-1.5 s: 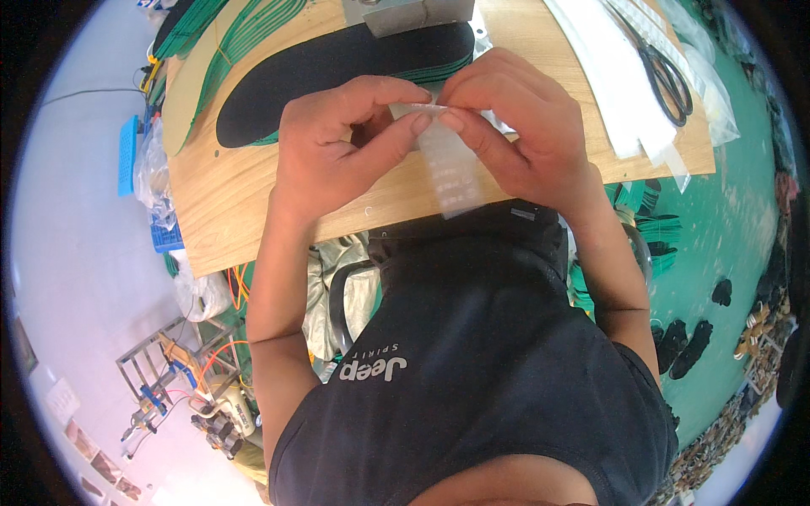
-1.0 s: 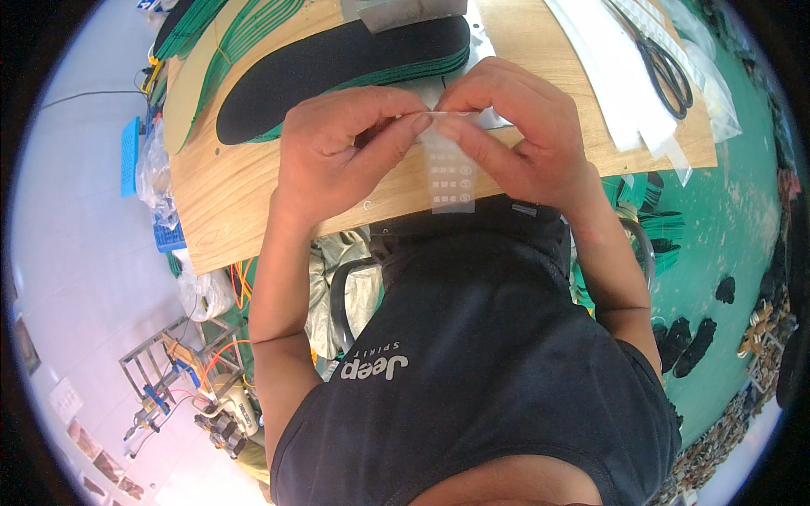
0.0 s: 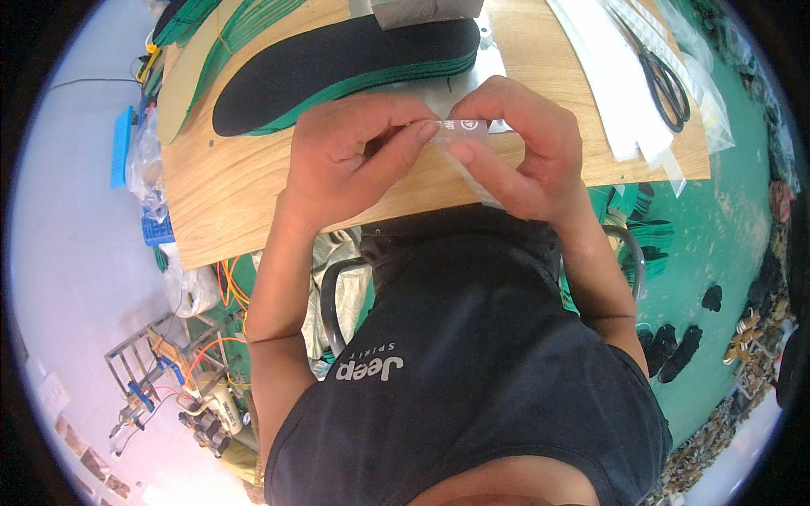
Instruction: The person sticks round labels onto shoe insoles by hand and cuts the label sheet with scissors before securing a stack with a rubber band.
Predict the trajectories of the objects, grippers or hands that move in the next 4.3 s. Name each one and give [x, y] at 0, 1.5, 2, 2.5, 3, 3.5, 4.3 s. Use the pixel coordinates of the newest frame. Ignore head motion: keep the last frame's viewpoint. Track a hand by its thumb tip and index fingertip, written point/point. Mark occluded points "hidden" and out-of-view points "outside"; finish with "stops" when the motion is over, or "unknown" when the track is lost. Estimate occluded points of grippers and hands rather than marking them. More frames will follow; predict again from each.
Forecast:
translucent logo label strip: [458, 134] [450, 125] [432, 137] [432, 147] [417, 152] [437, 156] [467, 98]
stack of black and green insoles: [334, 62] [334, 62] [334, 62] [334, 62] [334, 62] [334, 62] [353, 54]
left hand: [420, 128]/[426, 120] [368, 93]/[407, 116] [383, 79]/[389, 83] [375, 79]/[391, 92] [374, 98]/[383, 105] [361, 75]/[362, 81] [343, 80]/[343, 9]
right hand: [456, 134]/[466, 124] [462, 151]/[461, 150] [439, 144]/[433, 155] [446, 136]/[441, 168] [437, 146]/[436, 168] [457, 146]/[443, 160] [465, 53]/[454, 67]

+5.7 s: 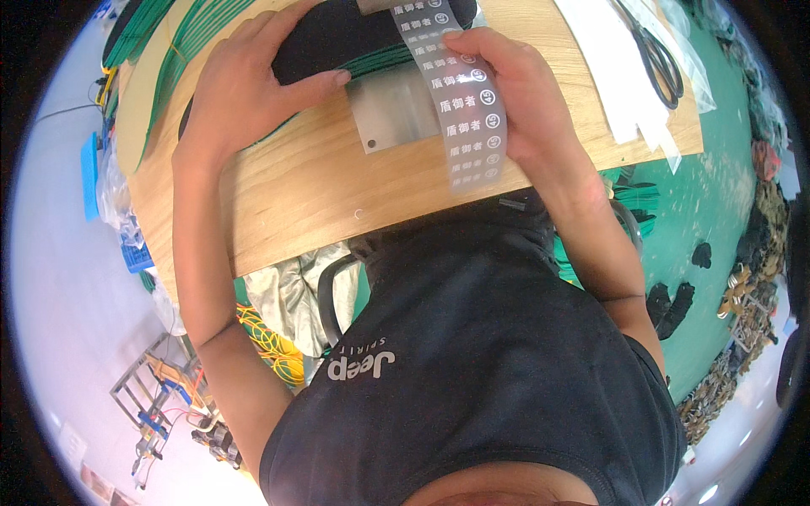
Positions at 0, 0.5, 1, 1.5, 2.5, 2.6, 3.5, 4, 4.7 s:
translucent logo label strip: [462, 94] [465, 94] [457, 98] [459, 96] [466, 90] [459, 94] [454, 98] [483, 91] [444, 89]
left hand: [332, 73]/[321, 0] [338, 77]/[305, 4] [337, 66]/outside [347, 63]/[324, 1] [265, 28]/[261, 39] [262, 26]/[259, 42] [316, 46]/[298, 28] [345, 72]/[317, 10] [246, 41]/[245, 34]
right hand: [459, 37]/[442, 51] [465, 38]/[444, 50] [460, 37]/[442, 51] [470, 41]/[454, 56] [479, 42]/[464, 57] [473, 42]/[458, 60] [462, 38]/[449, 63] [515, 60]/[498, 81] [460, 44]/[456, 71]

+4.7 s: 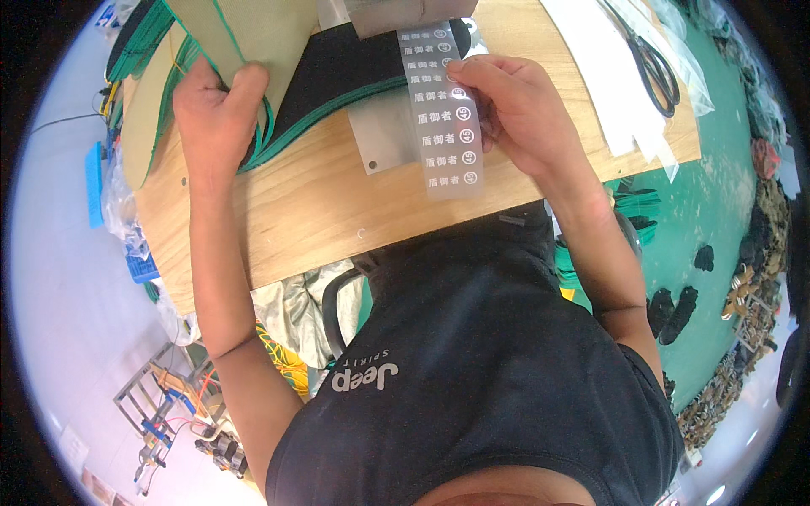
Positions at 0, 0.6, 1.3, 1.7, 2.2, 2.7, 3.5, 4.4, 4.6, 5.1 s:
translucent logo label strip: [443, 110] [447, 118] [454, 104] [489, 62] [443, 97] [444, 106] [504, 58] [440, 96] [438, 97] [505, 66]
stack of black and green insoles: [316, 78] [317, 85] [323, 70] [326, 70] [304, 81] [313, 80] [319, 67] [298, 79] [318, 69] [311, 68]
left hand: [250, 62]/[249, 55] [270, 65]/[261, 66] [346, 89]/[316, 25] [301, 70]/[289, 43] [253, 64]/[254, 60] [277, 70]/[272, 66] [315, 77]/[299, 59] [264, 68]/[260, 68] [313, 77]/[293, 68] [325, 87]/[304, 47]
right hand: [457, 65]/[454, 91] [453, 66]/[451, 95] [482, 62]/[468, 89] [513, 39]/[496, 50] [455, 66]/[448, 92] [453, 68]/[447, 96] [521, 52]/[502, 59] [447, 68]/[446, 99] [448, 67]/[448, 100] [518, 68]/[498, 83]

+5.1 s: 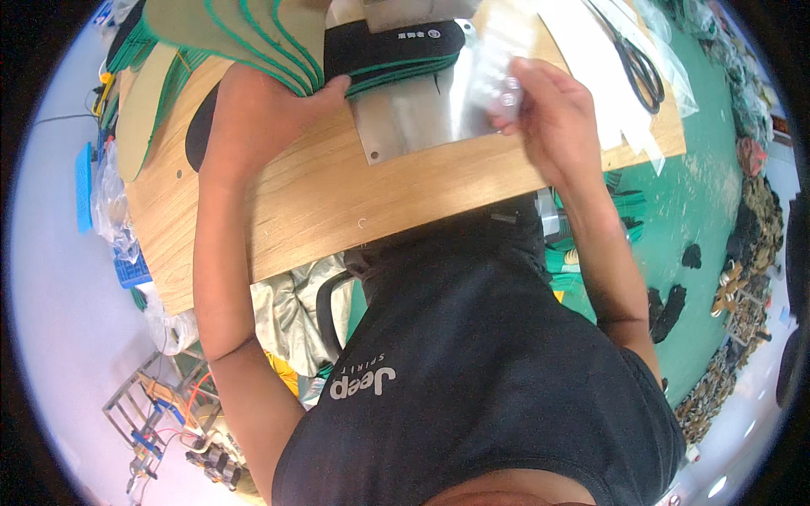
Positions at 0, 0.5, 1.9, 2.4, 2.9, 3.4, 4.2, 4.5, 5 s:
translucent logo label strip: [502, 63] [435, 69] [451, 56] [424, 63] [428, 72] [441, 60] [419, 57] [417, 59] [418, 67]
stack of black and green insoles: [316, 61] [292, 69] [298, 67] [285, 73] [290, 78] [308, 58] [279, 75] [280, 76] [310, 64]
left hand: [329, 79]/[310, 41] [254, 50]/[248, 46] [277, 52]/[267, 52] [256, 53]/[240, 40] [259, 59]/[242, 37] [334, 85]/[307, 54] [252, 61]/[235, 38] [250, 59]/[232, 40] [335, 90]/[311, 46]
right hand: [515, 65]/[495, 79] [449, 70]/[448, 100] [468, 60]/[465, 85] [442, 64]/[455, 95] [441, 64]/[450, 95] [467, 66]/[466, 96] [442, 65]/[450, 95] [439, 66]/[449, 97] [440, 71]/[442, 96]

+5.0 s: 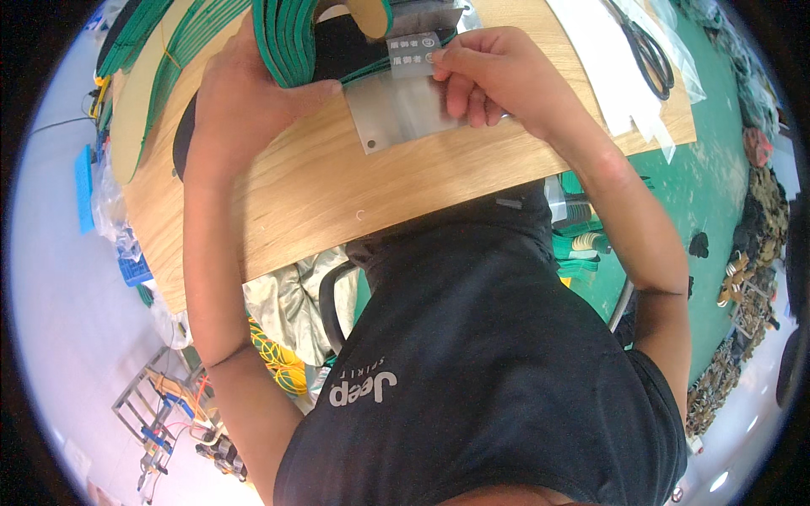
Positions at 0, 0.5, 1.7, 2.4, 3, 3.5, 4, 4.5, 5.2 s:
translucent logo label strip: [413, 51] [464, 21] [406, 37] [411, 46] [487, 22] [433, 33] [410, 44] [404, 38] [411, 39]
stack of black and green insoles: [297, 53] [291, 52] [256, 76] [277, 61] [310, 46] [281, 51] [250, 74] [239, 79] [243, 78]
left hand: [326, 79]/[298, 35] [306, 74]/[288, 44] [232, 73]/[207, 37] [259, 70]/[237, 44] [327, 84]/[300, 40] [275, 70]/[254, 41] [221, 71]/[203, 56] [215, 76]/[194, 56] [223, 80]/[199, 57]
right hand: [436, 54]/[440, 80] [490, 32]/[476, 52] [440, 50]/[449, 80] [437, 47]/[445, 76] [500, 32]/[488, 49] [451, 44]/[453, 69] [449, 46]/[455, 73] [458, 80]/[435, 57] [463, 79]/[439, 60]

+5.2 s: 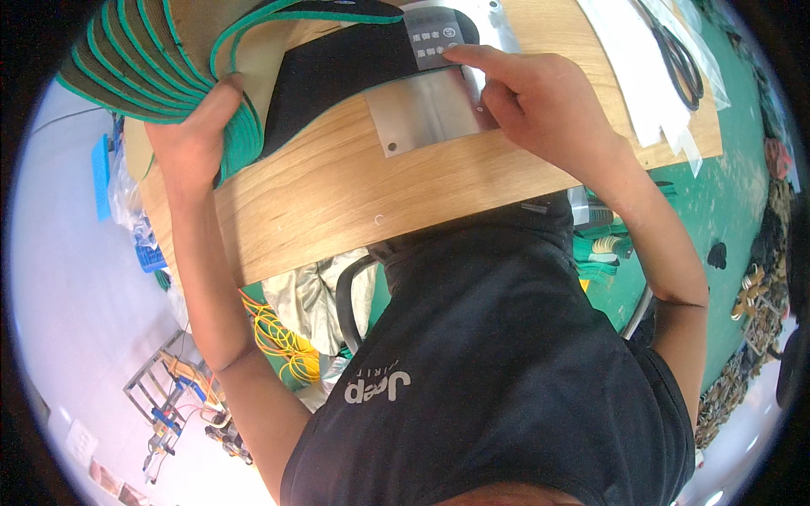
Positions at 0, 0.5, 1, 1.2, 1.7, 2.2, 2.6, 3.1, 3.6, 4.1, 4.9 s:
left hand: [234, 79]/[208, 56] [233, 86]/[207, 46] [234, 87]/[210, 49] [237, 86]/[212, 47] [234, 75]/[208, 51] [237, 77]/[215, 55] [239, 73]/[217, 51] [236, 68]/[219, 55] [240, 68]/[223, 59] [243, 66]/[226, 59] [248, 66]/[231, 59]
right hand: [489, 80]/[463, 59] [494, 77]/[460, 42] [492, 78]/[456, 40] [492, 80]/[457, 42] [517, 90]/[491, 52] [553, 110]/[538, 84] [523, 133]/[502, 101] [490, 138]/[465, 101] [460, 125]/[447, 88] [501, 153]/[480, 126] [482, 118]/[462, 75]

